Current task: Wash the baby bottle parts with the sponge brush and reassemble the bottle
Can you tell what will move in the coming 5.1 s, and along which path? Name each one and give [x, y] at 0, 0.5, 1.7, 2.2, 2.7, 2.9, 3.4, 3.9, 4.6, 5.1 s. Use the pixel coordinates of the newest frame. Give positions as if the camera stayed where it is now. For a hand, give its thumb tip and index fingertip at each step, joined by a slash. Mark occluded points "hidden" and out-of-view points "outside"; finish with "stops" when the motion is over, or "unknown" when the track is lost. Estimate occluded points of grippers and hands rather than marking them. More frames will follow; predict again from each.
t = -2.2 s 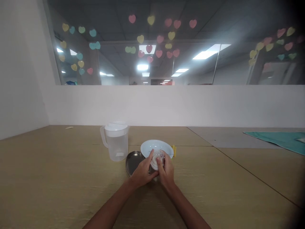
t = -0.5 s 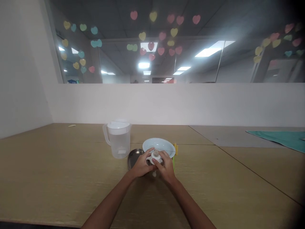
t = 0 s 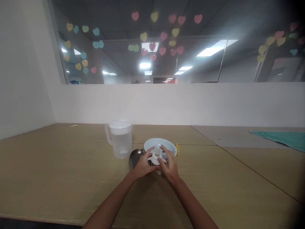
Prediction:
white screw collar ring: [157, 156] [156, 155] [180, 145] [177, 146] [176, 147] [168, 149] [166, 150] [166, 151] hidden hidden
clear silicone nipple: [157, 151] [156, 150] [185, 146] [182, 145] [179, 144] [169, 146] [165, 146] [165, 148] hidden hidden
bottle straw with white weight: hidden hidden [165, 151] [170, 142] [166, 151] hidden hidden hidden hidden hidden
left hand: [161, 168]/[155, 147] [161, 168]/[156, 147] [162, 168]/[157, 149] [162, 169]/[158, 150] [162, 169]/[159, 150] [162, 168]/[159, 151] [160, 163]/[156, 149] [151, 154]/[153, 150] [135, 145]/[132, 138] [128, 144]/[110, 138]
right hand: [160, 157]/[162, 145] [156, 159]/[157, 149] [179, 145]/[179, 145] [175, 147]/[179, 146] [172, 148]/[178, 145] [165, 150]/[169, 145] [164, 151]/[164, 146] [163, 152]/[165, 148] [171, 155]/[163, 145] [167, 152]/[170, 144]

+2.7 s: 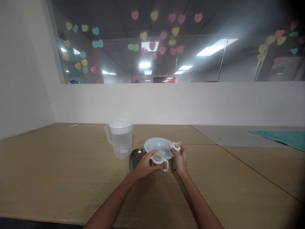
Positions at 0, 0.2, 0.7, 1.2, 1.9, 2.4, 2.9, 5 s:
translucent plastic pitcher: [122, 139] [122, 139] [122, 139] [122, 139] [122, 139] [121, 138] [129, 133] [124, 135]
white screw collar ring: [176, 147] [168, 149] [166, 150] [166, 150] hidden hidden hidden hidden
clear silicone nipple: [179, 144] [169, 145] [166, 146] [165, 148] hidden hidden hidden hidden
left hand: [162, 168]/[159, 150] [162, 168]/[159, 150] [160, 163]/[156, 149] [151, 153]/[153, 149] [135, 145]/[132, 138] [129, 144]/[110, 138] [130, 144]/[119, 135] [130, 144]/[113, 138]
right hand: [172, 147]/[178, 144] [165, 149]/[170, 145] [164, 151]/[165, 146] [163, 152]/[165, 148] [171, 155]/[163, 144] [167, 151]/[170, 143] [168, 151]/[164, 152] unknown

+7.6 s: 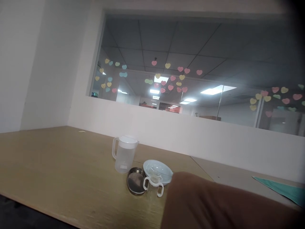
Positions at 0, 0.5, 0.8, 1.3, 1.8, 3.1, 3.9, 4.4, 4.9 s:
bottle straw with white weight: hidden hidden hidden hidden hidden [161, 158] [155, 142] [147, 156] [138, 172]
yellow sponge brush with green handle: hidden [179, 180] [179, 181] [181, 179] [185, 169] [167, 154] [158, 153] [159, 159] [159, 160]

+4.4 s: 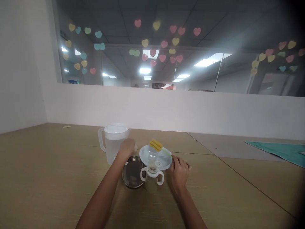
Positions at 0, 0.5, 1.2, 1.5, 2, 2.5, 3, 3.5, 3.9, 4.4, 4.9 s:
clear bottle cap: hidden hidden [153, 149] [149, 135] [147, 136] [148, 144] [135, 156] [136, 164] stops
clear silicone nipple: hidden hidden hidden hidden hidden hidden hidden hidden [152, 159] [150, 139] [151, 143]
bottle straw with white weight: [139, 150] [129, 172] stops
yellow sponge brush with green handle: [156, 145] [156, 146] [160, 140] [162, 141] [157, 142] [151, 147] [158, 143] [159, 143] [162, 142] [157, 144] [157, 142]
right hand: [174, 160]/[172, 156] [174, 159]/[172, 157] [172, 160]/[171, 155] [175, 160]/[173, 155] [174, 160]/[172, 155] [171, 164]/[169, 160] [175, 159]/[173, 157] [176, 159]/[175, 157] [179, 159]/[178, 156] [175, 159]/[172, 159] [174, 159]/[172, 157]

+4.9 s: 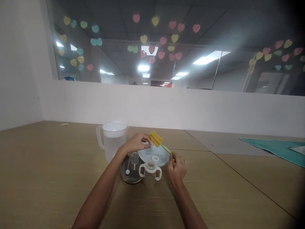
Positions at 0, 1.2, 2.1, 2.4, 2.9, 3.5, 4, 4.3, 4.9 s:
baby bottle with white handles: [150, 173] [150, 173] [150, 173] [150, 173] [150, 173] [150, 173] [151, 161] [148, 150] [141, 137]
white screw collar ring: [155, 158] [155, 158] [155, 158] [147, 152] [137, 162] [137, 167] stops
clear silicone nipple: [150, 140] [134, 167] [136, 169] [136, 169] hidden hidden hidden hidden hidden
yellow sponge brush with green handle: [156, 139] [160, 153] [153, 157] [153, 156] [153, 153] [157, 148] [164, 162] [161, 153] [175, 149]
left hand: [151, 145]/[151, 145] [134, 168]/[137, 161] [138, 157]/[138, 156] [150, 155]/[149, 152] [137, 164]/[137, 159] [144, 157]/[144, 154] [152, 163]/[157, 154] [151, 153]/[155, 143] [145, 138]/[152, 138]
right hand: [172, 155]/[170, 154] [176, 159]/[175, 160] [172, 160]/[169, 163] [172, 160]/[169, 161] [174, 159]/[171, 160] [175, 158]/[173, 157] [188, 158]/[189, 166] [189, 141]/[192, 148] [193, 146]/[199, 153]

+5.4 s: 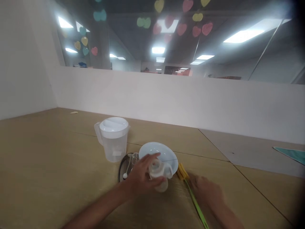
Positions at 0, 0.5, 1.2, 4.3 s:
baby bottle with white handles: [159, 174] [154, 196] stops
bottle straw with white weight: [128, 167] [128, 167] [127, 165] [147, 169]
thin wire straw brush: [168, 160] [168, 160] [160, 152] hidden
left hand: [164, 179]/[160, 154] [160, 201]/[156, 170] [128, 164]/[130, 165] [152, 169]/[153, 170]
right hand: [192, 178]/[195, 187] [176, 160]/[176, 159] [158, 143]/[161, 152] unknown

